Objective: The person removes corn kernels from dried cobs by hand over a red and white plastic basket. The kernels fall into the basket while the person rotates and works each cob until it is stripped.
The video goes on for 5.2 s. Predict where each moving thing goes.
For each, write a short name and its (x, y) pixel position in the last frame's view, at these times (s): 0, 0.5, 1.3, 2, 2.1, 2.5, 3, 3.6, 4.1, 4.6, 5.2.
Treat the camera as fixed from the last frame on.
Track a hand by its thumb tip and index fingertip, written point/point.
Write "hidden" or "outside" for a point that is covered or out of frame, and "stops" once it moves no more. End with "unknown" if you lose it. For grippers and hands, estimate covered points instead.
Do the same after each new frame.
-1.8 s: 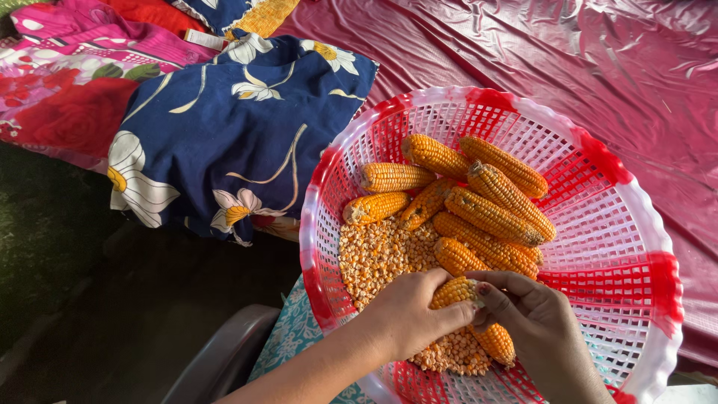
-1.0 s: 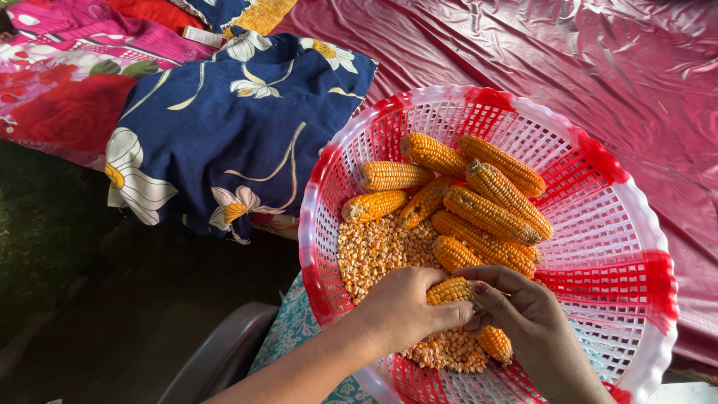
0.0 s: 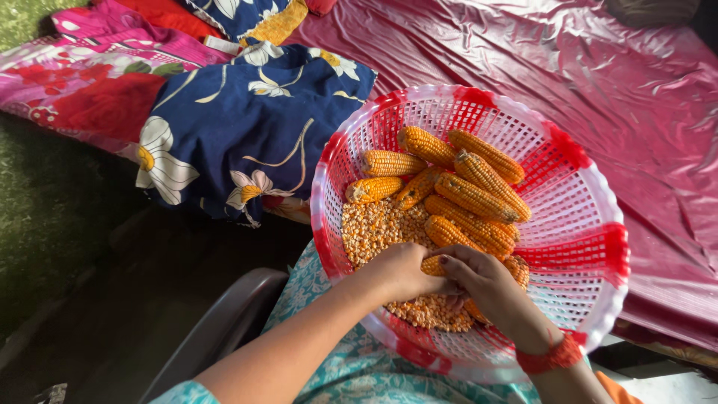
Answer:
partly shelled corn cob: (432, 267) (425, 280) (428, 280) (438, 282) (437, 281) (439, 281) (438, 285) (474, 277) (471, 287) (483, 294) (462, 301)
red and white plastic basket: (469, 231) (469, 231) (469, 231) (469, 231) (469, 231) (469, 231) (469, 231) (461, 245) stops
left hand: (454, 292)/(425, 274) (438, 302)/(414, 271) (448, 296)/(423, 262) (445, 302)/(422, 274) (447, 298)/(421, 279) (451, 286)/(420, 294) (432, 258)/(431, 279) outside/(433, 367) outside/(421, 382) (438, 275)/(432, 265) (454, 269)/(469, 264)
right hand: (448, 262)/(431, 261) (440, 270)/(444, 293) (444, 267)/(442, 275) (449, 266)/(453, 293) (450, 265)/(454, 292) (452, 264)/(450, 298) (440, 278)/(440, 258) (482, 254)/(470, 256) (481, 262)/(456, 264) (472, 268)/(475, 242) (464, 271)/(460, 258)

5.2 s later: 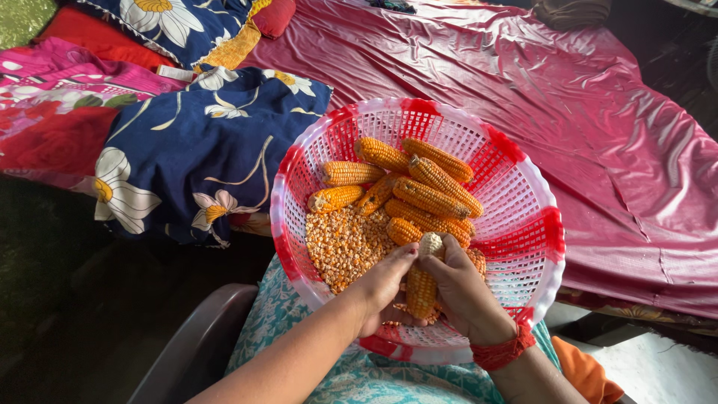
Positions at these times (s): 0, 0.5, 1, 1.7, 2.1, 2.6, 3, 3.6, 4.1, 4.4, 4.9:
left hand: (413, 251)/(428, 247) (421, 272)/(417, 243) (442, 298)/(438, 251) (444, 304)/(430, 244) (440, 304)/(425, 240) (442, 302)/(431, 254) (426, 280)/(410, 247) (434, 293)/(430, 250) (426, 284)/(419, 248) (439, 298)/(434, 249) (429, 281)/(422, 250)
right hand: (423, 252)/(419, 242) (430, 245)/(417, 229) (424, 250)/(425, 243) (423, 254)/(424, 247) (423, 254)/(422, 241) (425, 253)/(425, 248) (431, 259)/(419, 243) (428, 254)/(424, 249) (432, 255)/(418, 248) (433, 254)/(424, 253) (439, 251)/(424, 251)

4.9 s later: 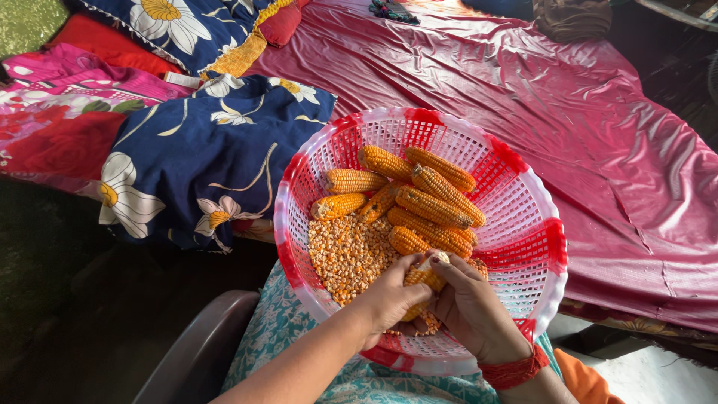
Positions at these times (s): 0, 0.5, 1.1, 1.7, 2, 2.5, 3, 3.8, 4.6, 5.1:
left hand: (431, 287)/(424, 257) (439, 297)/(435, 262) (443, 285)/(437, 262) (421, 264)/(426, 261) (429, 269)/(432, 266) (414, 263)/(425, 268) (427, 270)/(436, 272) (423, 271)/(433, 275) (417, 268)/(424, 262) (430, 274)/(435, 268)

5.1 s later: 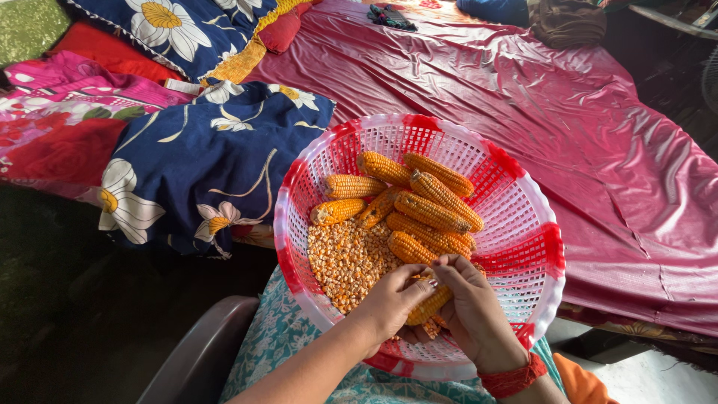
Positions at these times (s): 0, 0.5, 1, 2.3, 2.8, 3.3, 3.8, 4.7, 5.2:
partly shelled corn cob: (429, 300) (426, 291) (428, 292) (420, 287) (423, 287) (420, 284) (430, 294) (422, 285) (430, 295)
left hand: (430, 279)/(435, 273) (419, 272)/(426, 270) (421, 275)/(427, 270) (411, 264)/(423, 263) (414, 268)/(430, 266) (403, 262)/(419, 260) (431, 274)/(440, 268) (412, 264)/(425, 267) (423, 271)/(433, 270)
right hand: (442, 263)/(438, 262) (444, 264)/(440, 260) (450, 262)/(438, 260) (444, 270)/(431, 251) (443, 267)/(441, 267) (448, 269)/(431, 248) (449, 262)/(438, 260) (459, 262)/(434, 251) (452, 263)/(440, 257)

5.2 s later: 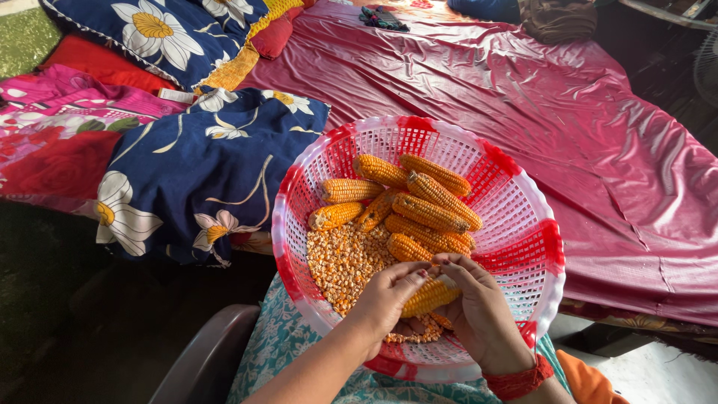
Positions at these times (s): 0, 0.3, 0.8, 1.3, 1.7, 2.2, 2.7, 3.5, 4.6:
partly shelled corn cob: (429, 295) (420, 290) (423, 293) (428, 300) (421, 295) (412, 305) stops
left hand: (420, 272)/(430, 271) (410, 269)/(422, 267) (415, 274)/(421, 265) (420, 284)/(421, 266) (409, 279)/(419, 265) (410, 275)/(428, 295) (423, 276)/(435, 285) (418, 283)/(432, 283) (433, 295)/(439, 287)
right hand: (450, 262)/(437, 257) (440, 272)/(432, 254) (438, 270)/(429, 251) (440, 272)/(427, 253) (442, 281)/(426, 254) (437, 282)/(416, 252) (440, 273)/(419, 271) (445, 267)/(420, 260) (443, 277)/(422, 275)

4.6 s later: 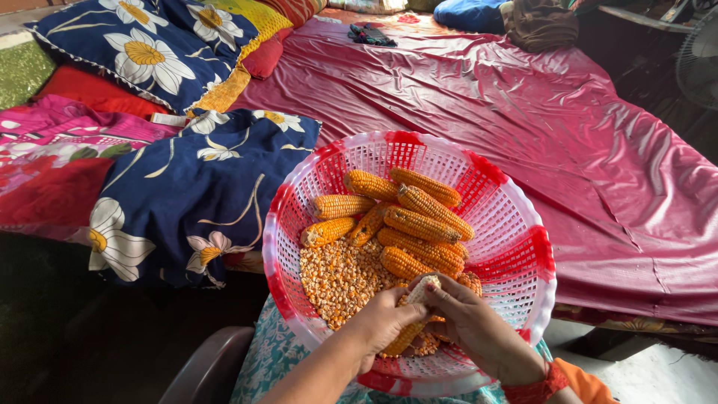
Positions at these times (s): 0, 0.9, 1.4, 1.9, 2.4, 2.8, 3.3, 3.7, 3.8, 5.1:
partly shelled corn cob: (408, 316) (413, 306) (417, 317) (411, 312) (421, 308) (419, 311) (419, 312) (418, 313) (421, 309) (426, 311)
left hand: (425, 305)/(431, 297) (435, 331)/(431, 292) (416, 295)/(436, 299) (436, 317)/(433, 293) (424, 301)/(435, 285) (424, 291)/(431, 294) (424, 297)/(435, 296) (421, 285)/(429, 297) (420, 289)/(432, 290) (409, 285)/(417, 311)
right hand: (433, 287)/(414, 286) (419, 295)/(403, 290) (440, 280)/(408, 283) (424, 290)/(406, 290) (443, 280)/(422, 279) (439, 284)/(420, 277) (444, 279)/(422, 274) (440, 281)/(420, 281) (446, 275)/(423, 280) (436, 280)/(417, 282)

